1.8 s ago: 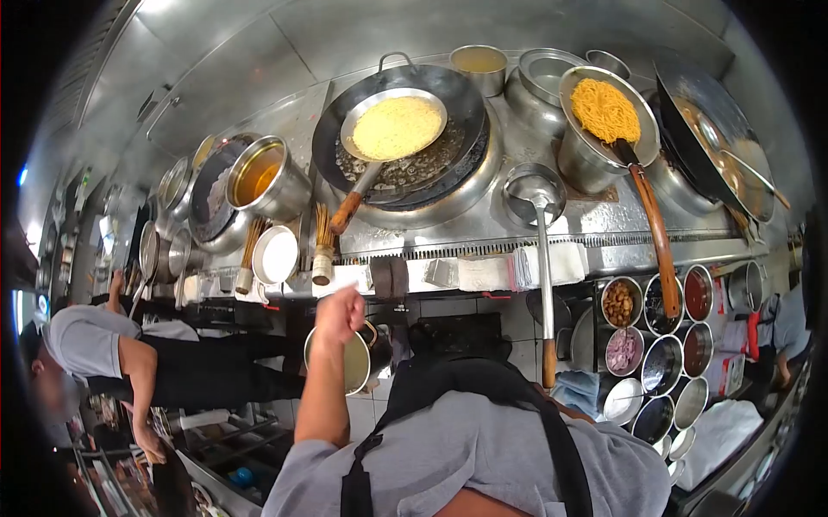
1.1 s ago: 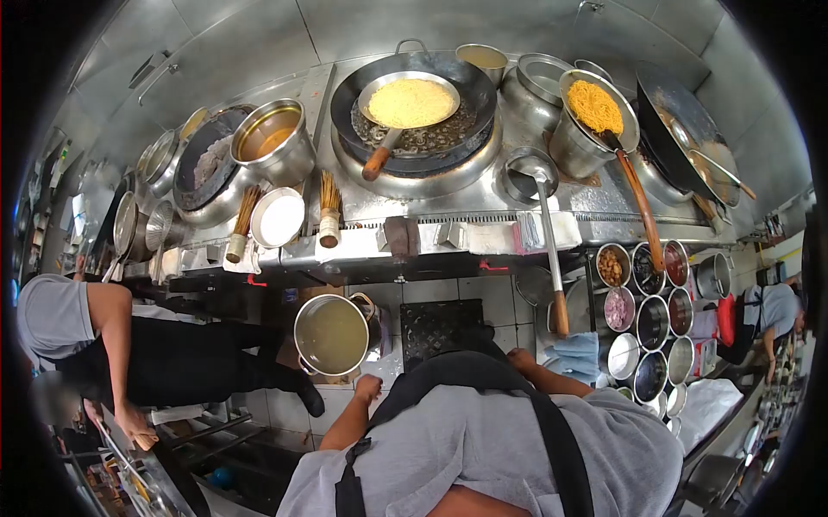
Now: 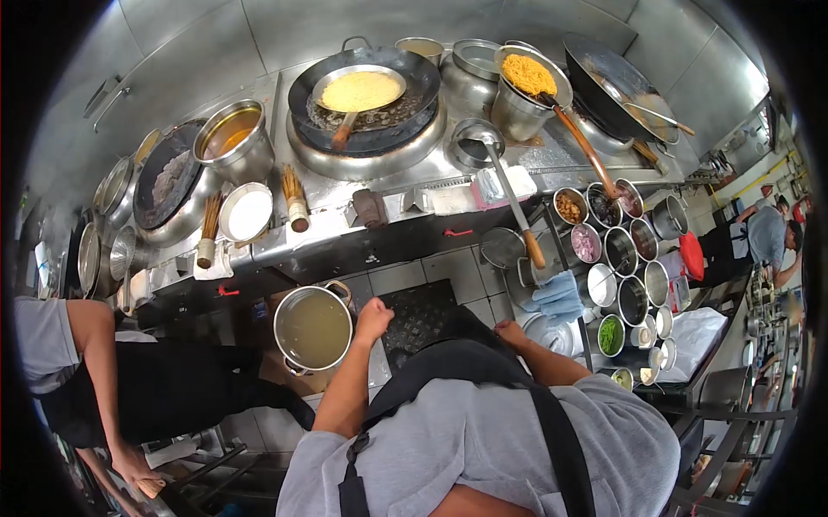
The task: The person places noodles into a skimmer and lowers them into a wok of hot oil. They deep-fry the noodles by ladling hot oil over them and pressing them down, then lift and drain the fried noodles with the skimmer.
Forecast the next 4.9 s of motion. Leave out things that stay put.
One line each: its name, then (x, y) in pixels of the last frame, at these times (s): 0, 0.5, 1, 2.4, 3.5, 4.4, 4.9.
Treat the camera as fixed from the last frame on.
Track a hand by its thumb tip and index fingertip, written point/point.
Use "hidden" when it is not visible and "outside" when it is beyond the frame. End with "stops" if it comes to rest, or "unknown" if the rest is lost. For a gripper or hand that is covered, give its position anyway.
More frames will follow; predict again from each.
left hand: (389, 311)/(384, 315) (372, 422)/(366, 422) (391, 317)/(376, 300) (354, 131)/(351, 134) (352, 128)/(350, 131) (390, 292)/(395, 311) (403, 344)/(397, 354)
right hand: (492, 330)/(493, 330) (487, 322)/(489, 322) (480, 313)/(482, 313) (486, 331)/(485, 328) (484, 318)/(482, 316) (480, 233)/(480, 238) (468, 231)/(472, 238)

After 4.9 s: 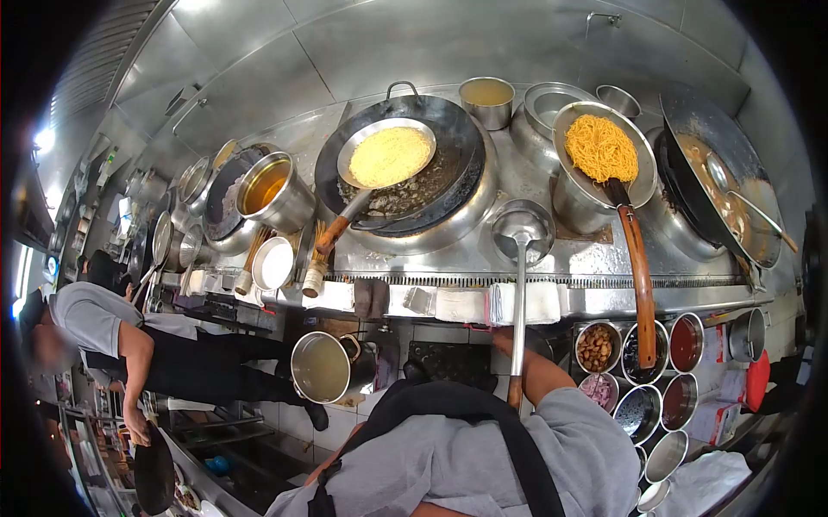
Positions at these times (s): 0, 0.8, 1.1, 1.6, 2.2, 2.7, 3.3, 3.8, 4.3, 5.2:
long steel ladle with wooden grip: (520, 300) (520, 300) (520, 300) (520, 300) (520, 300) (520, 300) (520, 300) (522, 300) (462, 158) (410, 163)
left hand: (376, 417)/(372, 421) (378, 412)/(374, 412) (378, 418)/(372, 416) (341, 352)/(350, 364) (344, 224)/(342, 234) (340, 235)/(335, 236) (329, 232)/(330, 233) (341, 230)/(341, 231) (337, 230)/(335, 231) (336, 233)/(331, 232)
right hand: (490, 327)/(493, 335) (487, 329)/(493, 338) (486, 328)/(493, 338) (493, 333)/(497, 340) (492, 417)/(498, 419) (488, 417)/(494, 415) (497, 434)/(503, 431) (493, 374)/(505, 362) (439, 244)/(449, 217) (408, 219)/(415, 192)

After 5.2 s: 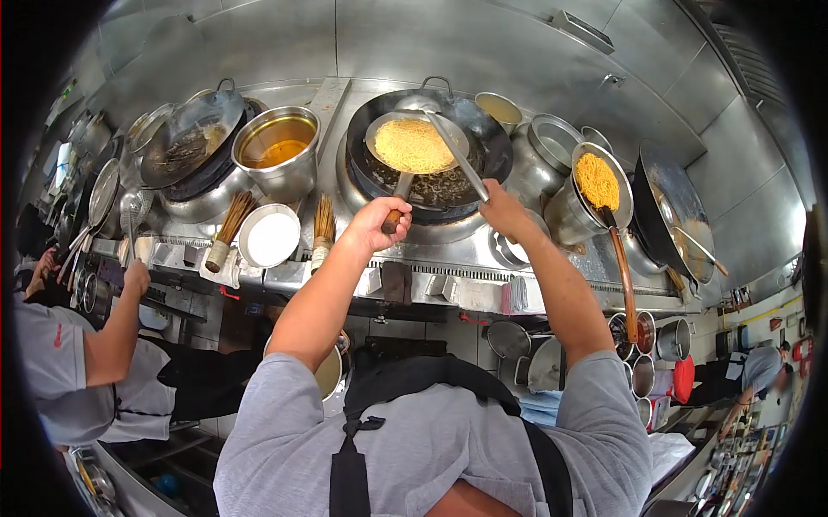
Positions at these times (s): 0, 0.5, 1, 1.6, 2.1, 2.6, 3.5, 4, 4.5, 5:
long steel ladle with wooden grip: (457, 156) (448, 162) (477, 182) (462, 199) (508, 184) (500, 173) (463, 167) (459, 179) (510, 196) (482, 163)
right hand: (485, 208)/(487, 185) (483, 219)/(483, 196) (496, 238)/(496, 217) (499, 274)/(499, 249) (572, 239)/(558, 210) (560, 229)/(547, 197) (489, 215)/(491, 190) (515, 233)/(505, 204) (572, 266)/(566, 230) (506, 221)/(509, 200)

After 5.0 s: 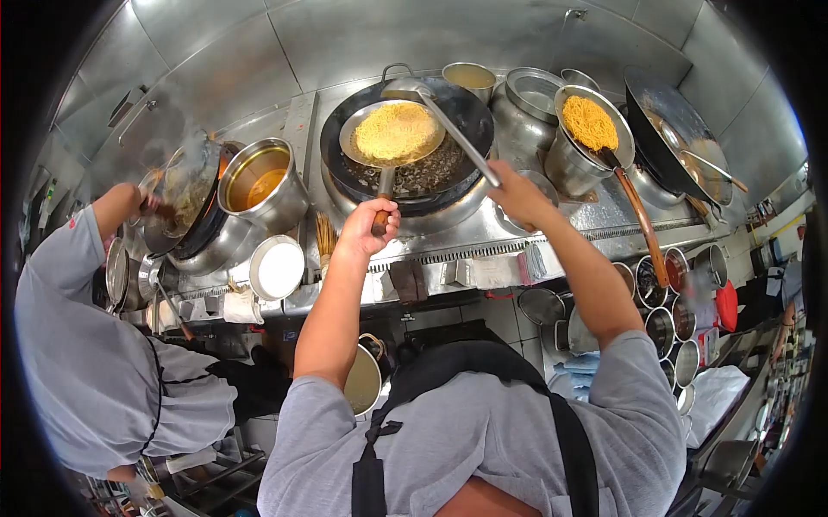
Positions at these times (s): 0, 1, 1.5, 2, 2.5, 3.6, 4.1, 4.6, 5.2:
perforated steel skimmer with short wooden handle: (389, 164) (387, 165) (402, 165) hidden hidden (393, 164) (388, 164) (396, 161) (400, 124)
long steel ladle with wooden grip: (459, 138) (458, 159) (482, 193) hidden hidden (431, 203) (465, 183) (500, 150) (463, 144)
round cake of yellow noodles: (395, 131) (391, 141) (421, 134) hidden hidden (402, 131) (391, 135) (400, 128) (397, 47)
right hand: (495, 194)/(493, 170) (521, 232)/(512, 196) (515, 266)/(510, 231) unknown

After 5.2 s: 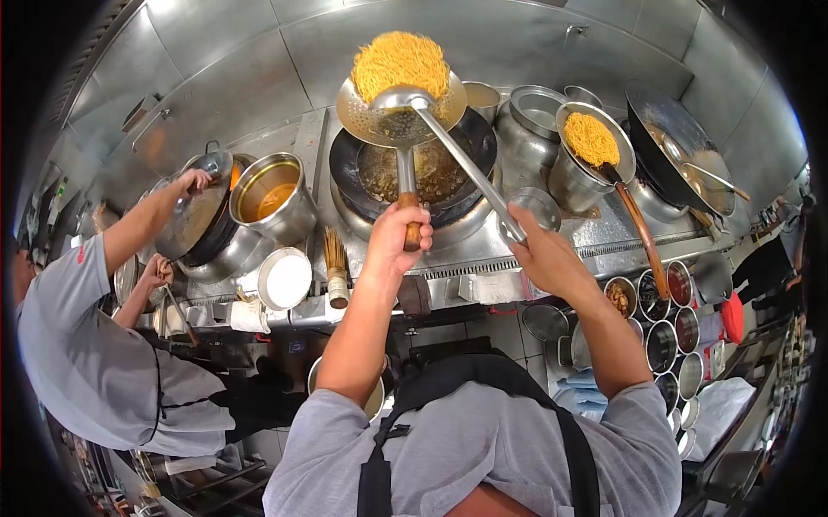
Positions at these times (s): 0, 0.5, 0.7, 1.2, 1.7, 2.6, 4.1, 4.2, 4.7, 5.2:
perforated steel skimmer with short wooden handle: (404, 142) (410, 130) (404, 129) (388, 172) (407, 185) (394, 188) stops
long steel ladle with wooden grip: (463, 162) (470, 139) (467, 154) (483, 189) (462, 172) (452, 186) (428, 198) (436, 207) (456, 168) (436, 201)
round cake of yellow noodles: (401, 69) (400, 29) (390, 36) (393, 141) (419, 159) (401, 165) (408, 165) (403, 171) (407, 162) (401, 166)
left hand: (426, 212)/(417, 207) (435, 211)/(428, 201) (414, 185)/(407, 183) (396, 230)/(393, 229) stops
right hand: (516, 247)/(517, 206) (524, 229)/(522, 188) (529, 254)/(526, 208) (535, 289)/(536, 247) (479, 232)/(478, 210) (472, 225)/(471, 216) (465, 238)/(459, 235) (472, 240)/(467, 240) (467, 214)/(473, 200) (470, 234)/(464, 230)

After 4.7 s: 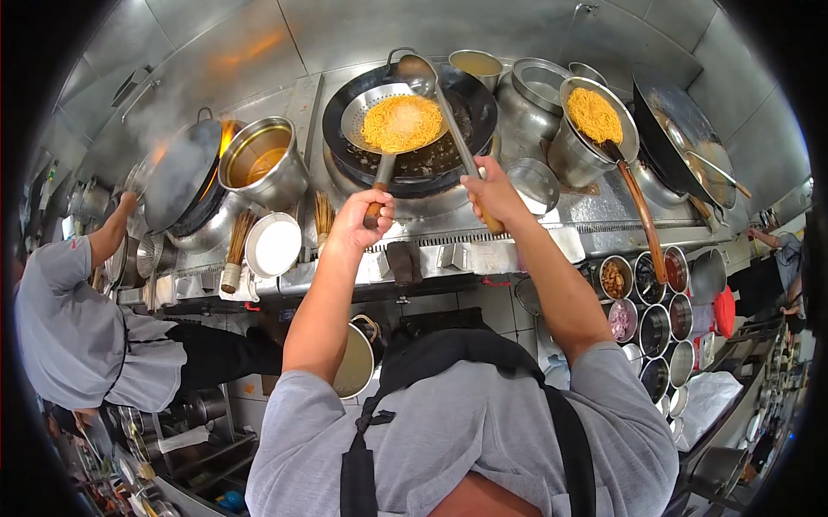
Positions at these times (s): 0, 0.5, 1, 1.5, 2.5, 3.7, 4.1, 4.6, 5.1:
perforated steel skimmer with short wooden handle: (389, 153) (386, 151) (382, 153) (380, 152) (365, 132) (386, 138) (388, 126) (398, 103) (409, 85)
long steel ladle with wooden grip: (454, 131) (432, 163) (442, 137) (451, 155) (518, 106) (540, 121) (502, 152) (536, 143) (551, 174)
round cake of yellow noodles: (402, 123) (396, 127) (392, 123) (387, 125) (374, 92) (395, 92) (403, 82) (444, 60) (523, 83)
left hand: (387, 196)/(389, 194) (388, 196)/(388, 193) (387, 195)/(384, 193) (386, 192)/(382, 192) (369, 194)/(367, 188) (393, 210)/(389, 203) (390, 195)/(388, 190) (388, 184)/(378, 177) (413, 181)/(398, 169)
right hand: (464, 178)/(470, 165) (467, 198)/(460, 194) (458, 189)/(464, 174) (470, 207)/(474, 192) (524, 170)/(531, 147) (565, 195)/(552, 175) (513, 228)/(524, 197) (537, 201)/(537, 182) (567, 238)/(555, 214)

